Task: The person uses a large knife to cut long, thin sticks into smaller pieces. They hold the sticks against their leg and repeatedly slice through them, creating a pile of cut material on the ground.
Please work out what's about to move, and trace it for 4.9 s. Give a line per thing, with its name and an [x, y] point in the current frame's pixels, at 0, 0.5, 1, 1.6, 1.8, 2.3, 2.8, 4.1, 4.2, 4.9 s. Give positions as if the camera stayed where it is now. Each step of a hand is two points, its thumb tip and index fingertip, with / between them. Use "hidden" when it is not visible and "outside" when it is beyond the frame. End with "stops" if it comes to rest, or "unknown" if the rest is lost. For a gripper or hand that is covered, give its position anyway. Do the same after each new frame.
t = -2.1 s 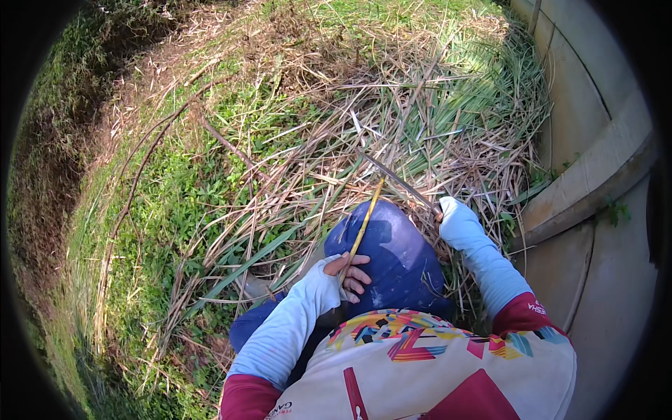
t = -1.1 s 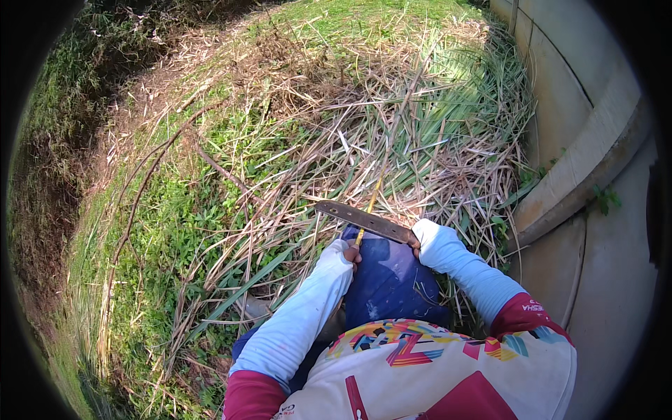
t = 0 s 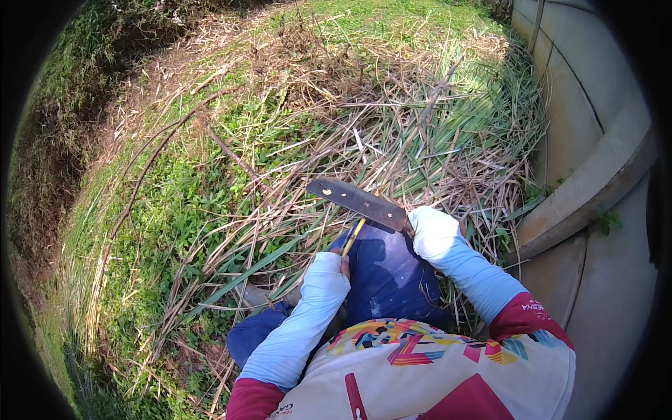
large knife with perforated blade: [364, 204] [368, 232] [397, 182] [395, 191] [372, 216] [373, 218] [426, 175] [372, 231] [373, 233] [409, 186]
long thin yellow cane stalk: [374, 197] [384, 197] [385, 198] [377, 198] [381, 201] [382, 195] [376, 201] [393, 210] [392, 211] [394, 205]
left hand: [343, 258]/[339, 252] [343, 269]/[340, 265] [338, 283]/[337, 281] [334, 295]/[339, 297] [330, 303]/[330, 301] [329, 305]/[327, 304] [322, 313]/[313, 312] [315, 299]/[312, 293] [314, 299]/[310, 293] [304, 300]/[299, 297]
right hand: [414, 235]/[413, 232] [421, 248]/[420, 246] [436, 216]/[438, 209] [435, 224]/[437, 218] [423, 233]/[423, 227] [422, 243]/[425, 236] [447, 213]/[450, 207] [426, 255]/[429, 245] [427, 255]/[429, 245] [441, 225]/[445, 219]

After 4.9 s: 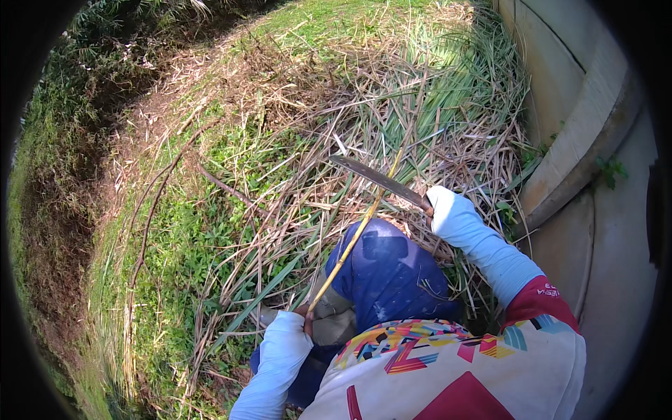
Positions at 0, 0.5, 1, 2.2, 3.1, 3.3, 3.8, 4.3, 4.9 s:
large knife with perforated blade: [385, 183] [409, 158] [375, 227] [373, 212] [388, 220] [411, 165] [365, 240] [434, 156] [350, 238]
long thin yellow cane stalk: [374, 206] [377, 204] [380, 207] [384, 197] [399, 201] [393, 207] [377, 201] [372, 203] [353, 203]
left hand: [306, 317]/[301, 315] [316, 322]/[319, 322] [316, 328]/[317, 325] [323, 340]/[333, 341] [367, 283]/[362, 278] [340, 320]/[339, 315] [320, 305]/[316, 301] [310, 315]/[317, 317] [318, 317]/[314, 315]
right hand: [427, 214]/[430, 207] [449, 191]/[450, 186] [430, 237]/[430, 232] [427, 220]/[427, 211] [436, 241]/[433, 232] [451, 193]/[449, 186] [418, 247]/[420, 240] [460, 180]/[459, 170] [409, 243]/[409, 237]

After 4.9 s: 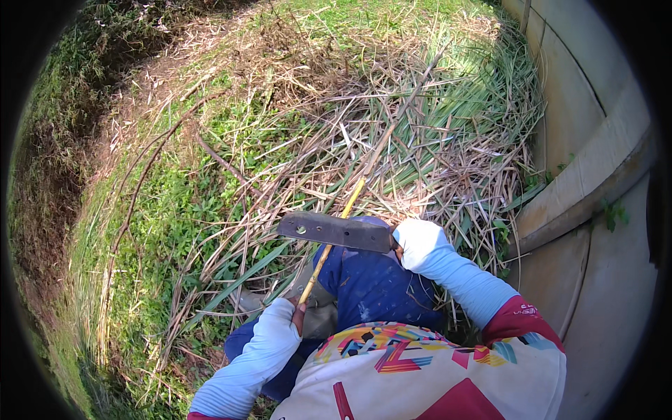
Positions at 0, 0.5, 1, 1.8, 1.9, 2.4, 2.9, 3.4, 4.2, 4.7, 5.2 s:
large knife with perforated blade: [344, 232] [425, 172] [339, 211] [316, 246] [340, 205] [431, 171] [394, 176] [381, 199] [344, 196] [408, 147] [402, 155]
long thin yellow cane stalk: [354, 196] [341, 201] [343, 199] [343, 207] [345, 208] [352, 206] [356, 205] [358, 185] [349, 193] [339, 201] [340, 201]
left hand: [301, 309]/[297, 306] [291, 317]/[288, 315] [289, 320]/[285, 315] [278, 321]/[278, 317] [275, 324]/[275, 320] [280, 324]/[280, 320] [290, 348]/[286, 343] [326, 256]/[319, 254] [283, 311]/[279, 309] [273, 317]/[270, 315] [255, 313]/[251, 313]
right hand: [403, 246]/[404, 240] [441, 204]/[447, 193] [396, 222]/[393, 216] [382, 257]/[379, 249] [399, 229]/[398, 223] [437, 217]/[445, 201] [425, 210]/[427, 206] [415, 231]/[419, 226] [397, 219]/[394, 211] [430, 195]/[433, 187] [425, 189]/[424, 184]

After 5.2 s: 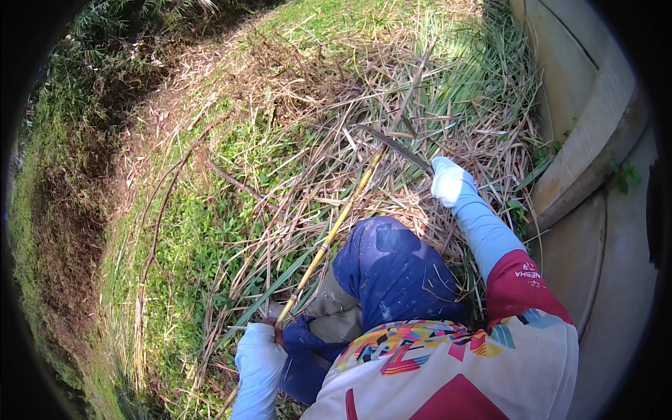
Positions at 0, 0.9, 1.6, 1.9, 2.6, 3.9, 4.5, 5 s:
large knife with perforated blade: [404, 152] [363, 214] [445, 131] [381, 231] [445, 134] [450, 122] [418, 182] [393, 205]
long thin yellow cane stalk: [349, 207] [375, 196] [384, 204] [384, 206] [389, 208] [371, 216] [386, 208] [380, 216]
left hand: [280, 323]/[277, 323] [309, 323]/[302, 326] [312, 332]/[306, 330] [320, 330]/[314, 329] [324, 345]/[328, 345] [299, 376]/[303, 376] [347, 319]/[358, 324] [327, 323]/[322, 320]
right hand: [432, 182]/[431, 178] [426, 232]/[423, 221] [469, 168]/[469, 164] [440, 223]/[436, 216] [461, 176]/[464, 169] [464, 147]/[465, 141] [441, 225]/[445, 213] [445, 215]/[446, 209]

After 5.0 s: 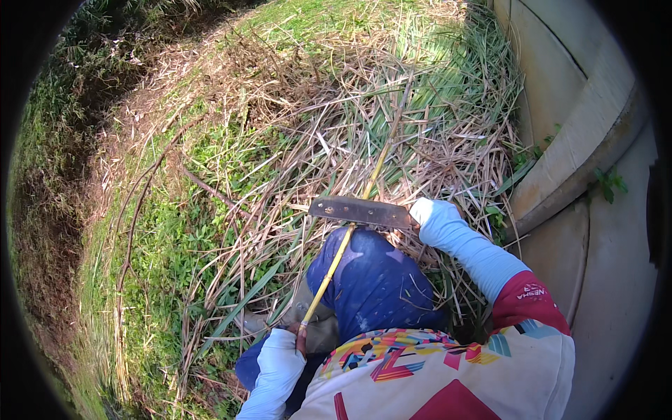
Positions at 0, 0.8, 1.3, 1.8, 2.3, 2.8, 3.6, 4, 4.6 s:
large knife with perforated blade: [368, 212] [365, 178] [381, 190] [394, 191] [395, 158] [399, 192] [413, 120] [338, 229] [327, 254]
long thin yellow cane stalk: [354, 224] [355, 211] [360, 215] [356, 212] [352, 211] [356, 211] [335, 228] [332, 244] [318, 239]
left hand: [302, 334]/[297, 331] [300, 347]/[295, 345] [297, 357]/[289, 354] [281, 358]/[297, 363] [290, 360]/[300, 366] [284, 365]/[282, 365] [267, 369]/[264, 359] [274, 377]/[269, 371] [260, 379]/[259, 364]
right hand: [421, 222]/[422, 216] [415, 198]/[412, 193] [430, 187]/[426, 180] [428, 225]/[429, 215] [429, 191]/[429, 185] [428, 230]/[429, 223] [438, 154]/[437, 149] [395, 233]/[392, 222] [387, 253]/[386, 243]

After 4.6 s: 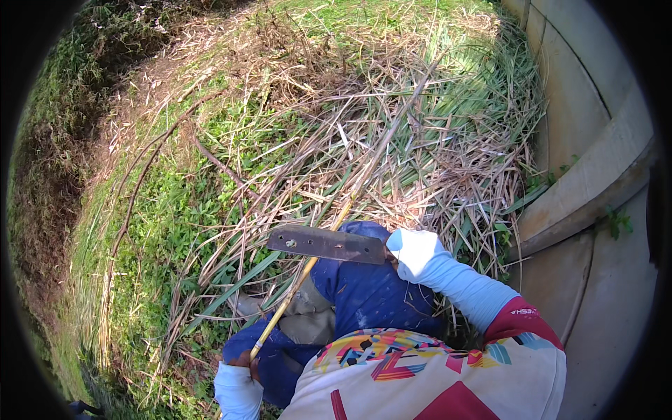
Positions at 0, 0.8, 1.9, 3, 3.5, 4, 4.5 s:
large knife with perforated blade: [336, 245] [341, 232] [352, 214] [403, 148] [383, 169] [340, 211] [341, 209]
long thin yellow cane stalk: [332, 229] [328, 242] [353, 200] [352, 213] [341, 212] [326, 220] [335, 218]
left hand: [252, 364]/[253, 349] [242, 385]/[242, 370] [315, 272]/[313, 275] [252, 365]/[249, 353] [247, 361]/[245, 352] [245, 357]/[243, 356] [247, 353]/[247, 359]
right hand: [396, 253]/[396, 243] [397, 237]/[396, 229] [404, 226]/[402, 221] [432, 193]/[436, 187] [420, 204]/[420, 196] [394, 241]/[390, 228] [391, 232]/[391, 221]

